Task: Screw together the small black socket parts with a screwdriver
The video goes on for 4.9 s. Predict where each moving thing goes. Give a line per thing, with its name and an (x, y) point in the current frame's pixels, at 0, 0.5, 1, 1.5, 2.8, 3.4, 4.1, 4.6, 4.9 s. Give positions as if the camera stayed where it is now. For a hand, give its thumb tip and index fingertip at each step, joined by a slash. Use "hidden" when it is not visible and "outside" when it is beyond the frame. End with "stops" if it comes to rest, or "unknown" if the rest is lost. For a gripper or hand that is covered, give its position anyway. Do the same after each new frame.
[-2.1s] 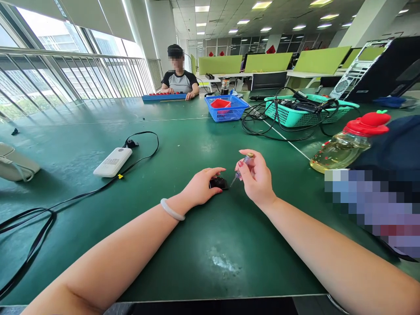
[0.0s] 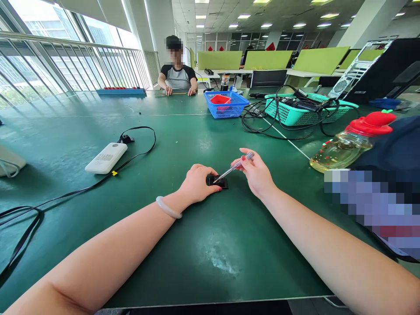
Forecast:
slim clear-handled screwdriver: (234, 168) (244, 162) (245, 160) (243, 161) (241, 162) (247, 162) (243, 163) (248, 160) (230, 175)
right hand: (242, 153)/(241, 150) (253, 150)/(255, 143) (251, 150)/(253, 139) (249, 148)/(252, 138) (244, 152)/(247, 149) (252, 146)/(255, 140) (237, 161)/(244, 149) (247, 157)/(253, 146) (226, 176)/(226, 165)

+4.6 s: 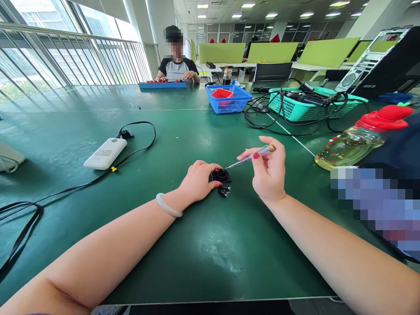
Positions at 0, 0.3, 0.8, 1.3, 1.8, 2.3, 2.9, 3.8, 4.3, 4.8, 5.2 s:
slim clear-handled screwdriver: (250, 157) (231, 173) (240, 165) (256, 156) (253, 164) stops
black socket body: (220, 176) (217, 177) (219, 177) (221, 177) (221, 177) (221, 191) (101, 209) (82, 203) (86, 202) (83, 204) (83, 204)
black socket insert with metal terminals: (224, 191) (224, 191) (224, 191) (224, 191) (224, 191) hidden hidden (60, 199) (79, 197) hidden hidden
flat black socket frame: (226, 179) (226, 180) (225, 181) (222, 168) (212, 174) hidden hidden (56, 222) (58, 217) (60, 213) (49, 231)
left hand: (220, 184)/(223, 172) (219, 184)/(221, 173) (220, 184)/(222, 171) (219, 172)/(224, 161) (209, 175)/(212, 169) (225, 200)/(229, 190) (107, 215)/(113, 209) (65, 202)/(74, 189) (79, 202)/(93, 191) (84, 204)/(81, 187) (65, 221)/(65, 221)
right hand: (250, 154)/(255, 143) (227, 175)/(227, 163) (236, 163)/(238, 153) (267, 142)/(268, 144) (257, 143)/(258, 148) (256, 145)/(259, 147) (255, 145)/(258, 147) stops

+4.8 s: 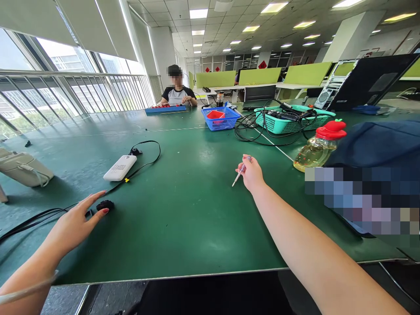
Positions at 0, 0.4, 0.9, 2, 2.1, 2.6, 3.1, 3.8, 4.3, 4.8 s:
black socket body: (106, 207) (106, 207) (106, 207) (171, 189) (198, 186) (216, 183) stops
flat black socket frame: (89, 214) (78, 230) hidden (175, 189) (203, 188) (223, 187) stops
left hand: (107, 206)/(104, 194) (91, 221)/(89, 223) unknown
right hand: (240, 155)/(243, 156) (241, 157)/(242, 156) (241, 157)/(243, 156) (240, 153)/(240, 157) (240, 152)/(239, 159) (244, 148)/(243, 161) (238, 161)/(240, 165) stops

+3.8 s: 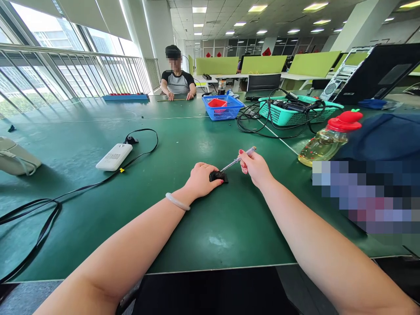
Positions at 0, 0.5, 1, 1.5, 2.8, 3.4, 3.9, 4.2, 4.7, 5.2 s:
slim clear-handled screwdriver: (238, 160) (238, 161) (241, 162) (235, 161) (228, 166) (239, 159) (236, 161) (238, 159) (250, 155) (249, 158)
flat black socket frame: (224, 180) (224, 180) (224, 179) (225, 179) (224, 180) (225, 179) (225, 180) (222, 168) (206, 172) hidden
left hand: (221, 182)/(218, 174) (221, 182)/(219, 174) (218, 181)/(219, 171) (219, 181)/(220, 171) (220, 182)/(221, 172) (220, 182)/(221, 171) (220, 181)/(221, 170) (219, 171)/(221, 162) (206, 170)/(205, 170) (228, 188)/(225, 173)
right hand: (236, 148)/(240, 158) (241, 147)/(240, 157) (241, 145)/(242, 157) (230, 157)/(232, 164) (224, 161)/(225, 167) (236, 150)/(240, 155) (230, 156)/(233, 160) (235, 153)/(237, 157) (254, 145)/(255, 152) (252, 147)/(254, 153)

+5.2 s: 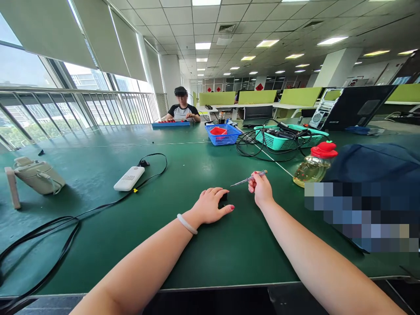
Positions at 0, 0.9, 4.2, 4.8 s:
black socket body: (223, 199) (141, 214) (111, 217) (115, 213)
black socket insert with metal terminals: hidden hidden (88, 215) (118, 209)
left hand: (232, 207)/(229, 193) (144, 218)/(148, 209) (87, 217)/(93, 208) (114, 207)/(119, 204)

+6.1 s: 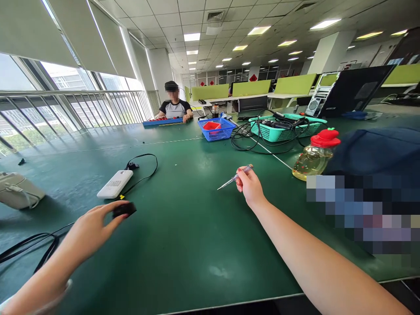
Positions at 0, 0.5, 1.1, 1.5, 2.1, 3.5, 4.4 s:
slim clear-handled screwdriver: (236, 178) (234, 182) (225, 190) (220, 201) (226, 194) (226, 195) (227, 191)
black socket body: (124, 210) (211, 194) stops
left hand: (127, 213)/(129, 204) (212, 197)/(215, 189) (210, 199)/(213, 187) (210, 199)/(214, 188) (210, 199)/(213, 188) (212, 198)/(213, 187) (213, 197)/(210, 183)
right hand: (235, 169)/(238, 174) (231, 173)/(235, 180) (219, 188)/(223, 193) (210, 201)/(214, 206) (216, 189)/(223, 202) (216, 190)/(222, 202) (218, 184)/(224, 197)

